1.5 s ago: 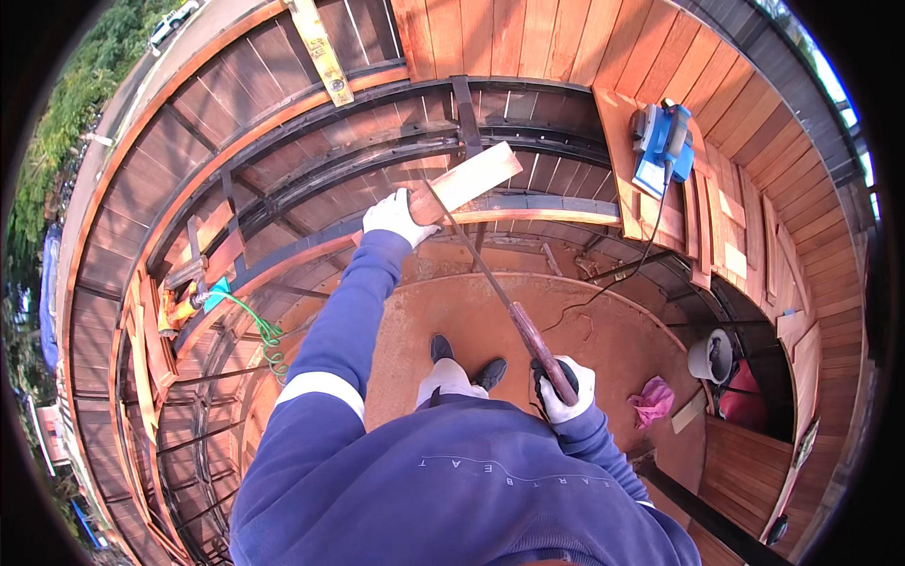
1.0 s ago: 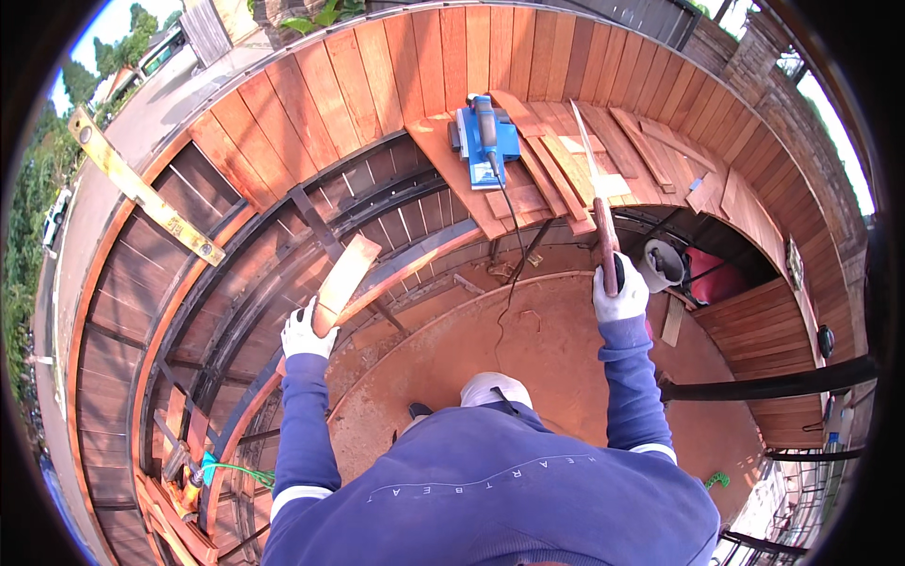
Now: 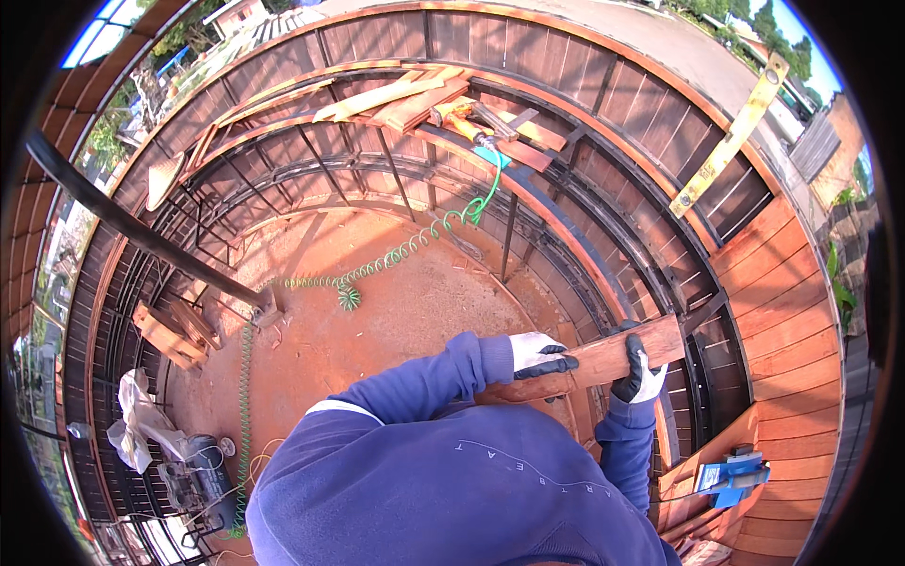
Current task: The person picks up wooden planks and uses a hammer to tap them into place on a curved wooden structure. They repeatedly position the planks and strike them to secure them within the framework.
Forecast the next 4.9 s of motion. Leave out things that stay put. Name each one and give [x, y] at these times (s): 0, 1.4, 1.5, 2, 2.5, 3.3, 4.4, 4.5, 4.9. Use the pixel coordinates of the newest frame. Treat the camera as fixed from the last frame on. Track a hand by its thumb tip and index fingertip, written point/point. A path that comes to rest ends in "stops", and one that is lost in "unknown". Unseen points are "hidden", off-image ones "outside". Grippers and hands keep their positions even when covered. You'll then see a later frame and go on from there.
short wooden plank piece with splintered corner: [534, 379] [364, 181] [365, 164] [458, 185] [381, 456] outside hidden hidden hidden
short wooden plank piece: [631, 351] [405, 188] [405, 163] [458, 201] [326, 470] outside hidden hidden hidden
left hand: [572, 367]/[559, 370] [357, 172]/[368, 171] [359, 155]/[369, 156] [443, 195]/[455, 195] [379, 468]/[387, 471] outside unknown
right hand: [630, 341]/[639, 325] [399, 178]/[400, 173] [400, 153]/[400, 150] [437, 197]/[472, 196] [317, 467]/[332, 476] outside unknown

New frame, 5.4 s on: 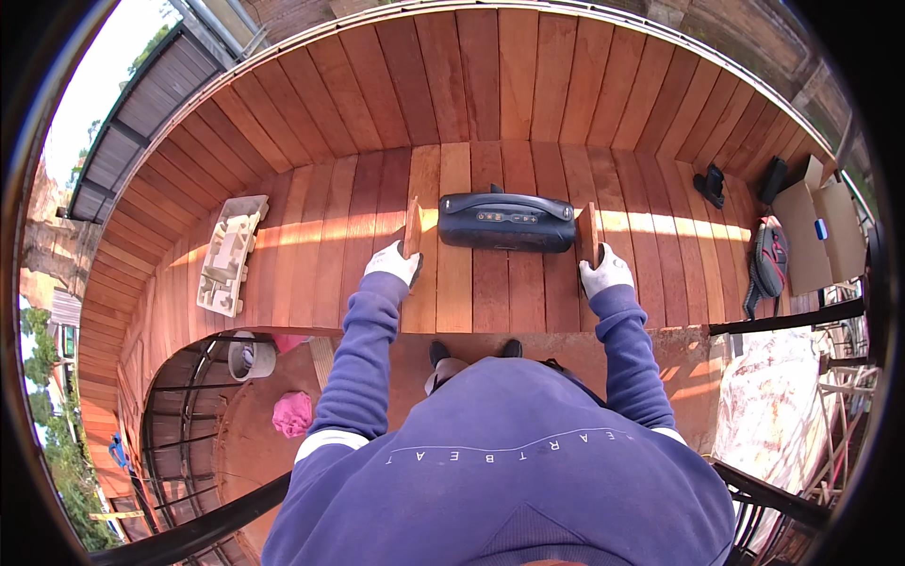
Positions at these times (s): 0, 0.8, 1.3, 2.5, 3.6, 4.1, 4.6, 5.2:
short wooden plank piece with splintered corner: [412, 231] [411, 229] [411, 229] [346, 358] outside outside outside [174, 535]
short wooden plank piece: [588, 236] [587, 236] [586, 236] [459, 287] outside [223, 564] outside [170, 531]
left hand: [416, 253]/[406, 250] [415, 254]/[404, 248] [415, 255]/[406, 250] [355, 378]/[354, 365] outside outside outside [176, 537]/[176, 531]
right hand: [582, 261]/[601, 246] [580, 262]/[598, 244] [579, 263]/[597, 244] [490, 317]/[479, 294] outside outside/[226, 563] outside [174, 537]/[173, 527]

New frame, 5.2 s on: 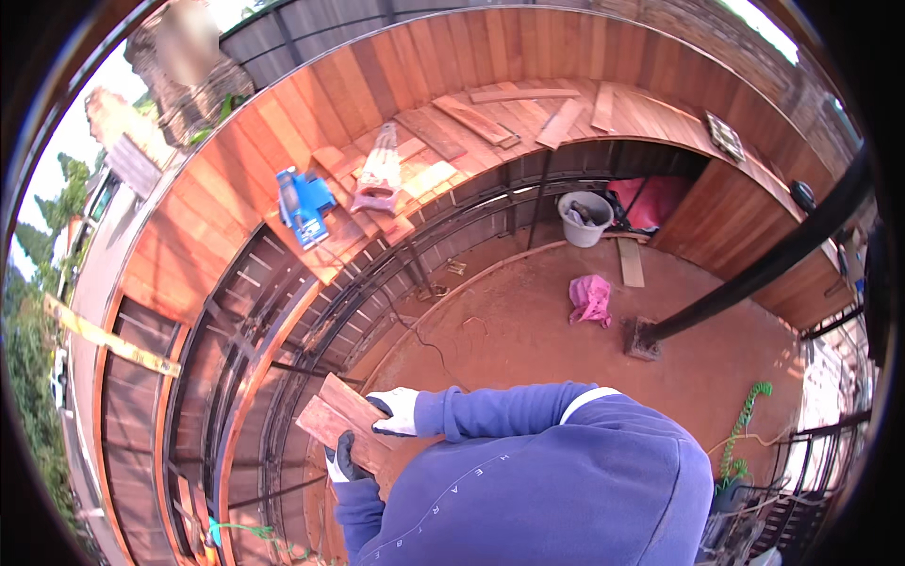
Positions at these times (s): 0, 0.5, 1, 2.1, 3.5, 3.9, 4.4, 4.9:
short wooden plank piece with splintered corner: [334, 429] [438, 354] [668, 405] [810, 311] [817, 222] hidden hidden hidden
short wooden plank piece: [359, 410] [471, 365] [701, 426] [823, 323] [823, 226] [807, 214] stops
left hand: [346, 436]/[346, 421] [438, 351]/[449, 336] [678, 417]/[680, 400] [816, 311]/[813, 312] [802, 198]/[803, 193] [805, 200]/[806, 192] [814, 224]/[813, 213] [810, 218]/[810, 215]
right hand: [375, 429]/[368, 404] [467, 391]/[481, 363] [695, 453]/[706, 427] [817, 335]/[816, 336] [823, 235]/[823, 236] [809, 223]/[809, 224] stops

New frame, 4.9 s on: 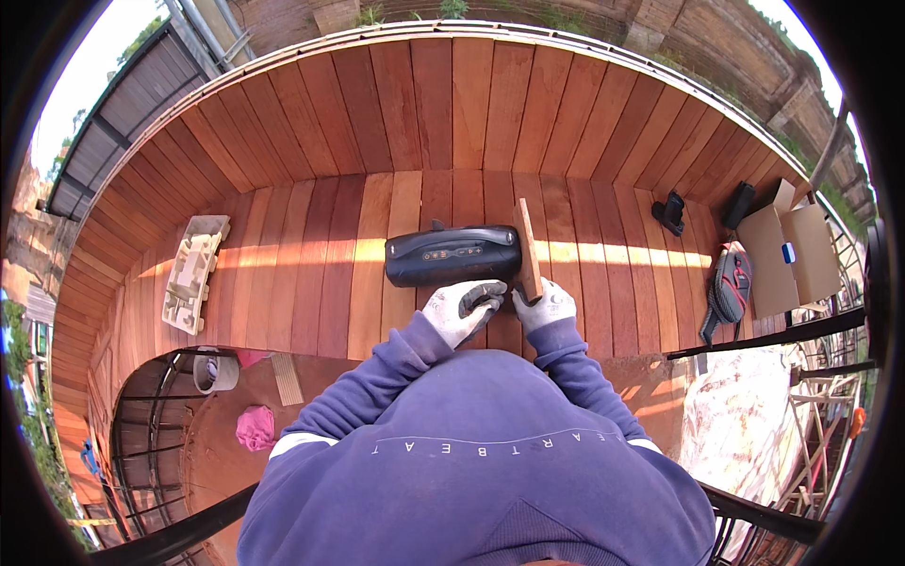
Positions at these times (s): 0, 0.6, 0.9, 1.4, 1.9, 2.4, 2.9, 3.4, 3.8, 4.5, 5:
short wooden plank piece with splintered corner: hidden [541, 252] [556, 257] [566, 295] [560, 271] [511, 286] [462, 301] [456, 291] [453, 284] [386, 445] hidden
short wooden plank piece: [529, 250] [551, 244] [571, 247] [591, 257] [594, 263] [470, 299] [463, 288] [453, 276] [449, 263] [344, 452] outside
left hand: [488, 307]/[499, 287] [312, 308]/[300, 296] [318, 308]/[306, 298] [318, 312]/[307, 302] [321, 309]/[308, 295] [425, 313]/[423, 277] [423, 299]/[421, 280] [407, 295]/[406, 273] [404, 286]/[404, 264] [347, 485]/[341, 475] outside
right hand: [513, 292]/[528, 285] [531, 287]/[544, 290] [549, 289]/[559, 290] [569, 302]/[580, 291] [574, 306]/[580, 301] [507, 317]/[507, 302] [500, 299]/[500, 275] [502, 289]/[506, 268] [501, 284]/[507, 261] [394, 418]/[367, 406] outside

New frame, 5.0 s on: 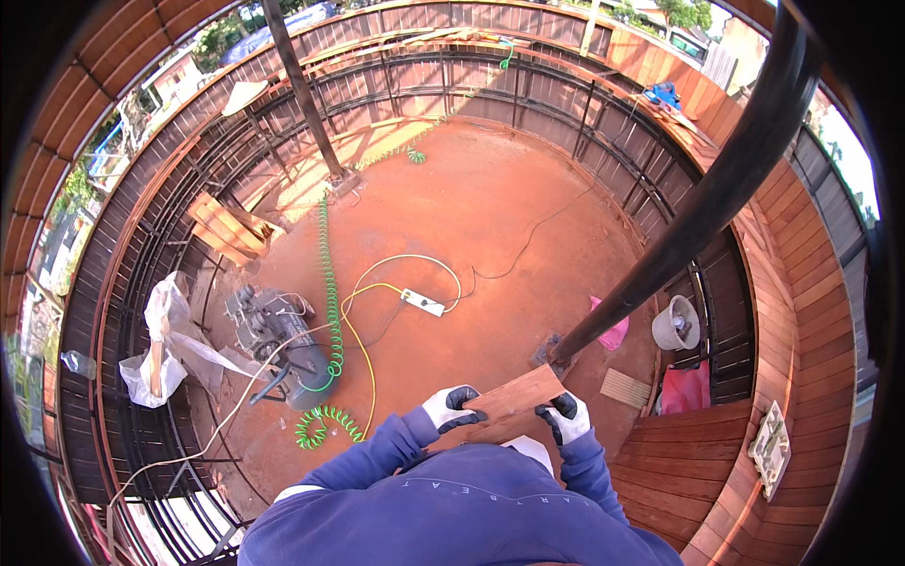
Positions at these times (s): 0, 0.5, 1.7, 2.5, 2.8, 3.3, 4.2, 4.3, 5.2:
short wooden plank piece with splintered corner: hidden hidden [531, 88] [530, 60] [532, 56] [529, 49] [524, 38] stops
short wooden plank piece: [513, 396] [490, 230] [519, 87] [522, 58] [524, 55] [520, 46] [526, 56] [526, 55] [520, 46]
long reddish wooden plank: hidden hidden [466, 35] [466, 35] [466, 35] [466, 35] [468, 37] [468, 37] [489, 33]
left hand: [481, 417]/[483, 405] [487, 256]/[488, 240] [523, 90]/[520, 92] [525, 58]/[519, 62] [523, 56]/[520, 60] [522, 45]/[520, 49] [468, 44]/[459, 38] [468, 44]/[459, 37] [493, 38]/[487, 39]
right hand: [542, 410]/[539, 394] [509, 225]/[502, 222] [534, 81]/[532, 81] [531, 55]/[533, 57] [534, 49]/[535, 49] [526, 38]/[533, 34] [527, 55]/[536, 54] [527, 55]/[535, 54] [518, 50]/[529, 48]

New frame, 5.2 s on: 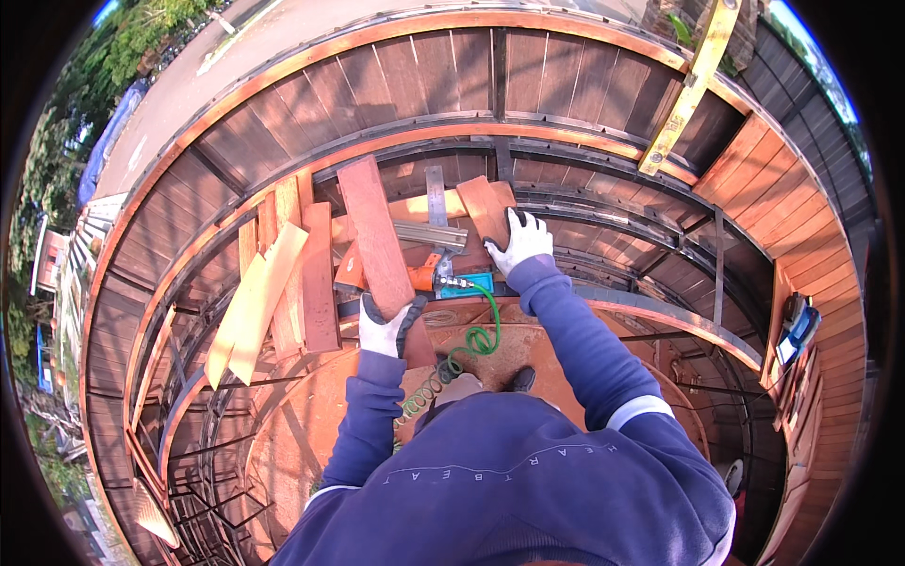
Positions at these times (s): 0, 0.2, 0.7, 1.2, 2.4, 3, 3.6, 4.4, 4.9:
short wooden plank piece: [484, 212] [479, 208] [482, 204] [496, 205] [518, 231] [681, 274] [648, 324] [655, 311] [648, 304]
long reddish wooden plank: [382, 255] [401, 267] [417, 269] [392, 273] [485, 269] [638, 326] [684, 351] [678, 316] [671, 308]
left hand: [421, 303]/[392, 285] [426, 312]/[414, 301] [429, 309]/[423, 299] [404, 313]/[400, 303] [486, 320]/[480, 287] [628, 356]/[627, 323] [635, 338]/[662, 291] [647, 334]/[654, 284] [644, 326]/[651, 276]
right hand: [490, 245]/[513, 210] [482, 242]/[505, 205] [483, 236]/[514, 201] [489, 230]/[529, 206] [503, 256]/[532, 228] [660, 284]/[693, 279] [642, 352]/[656, 307] [662, 335]/[667, 292] [771, 377]/[791, 366]

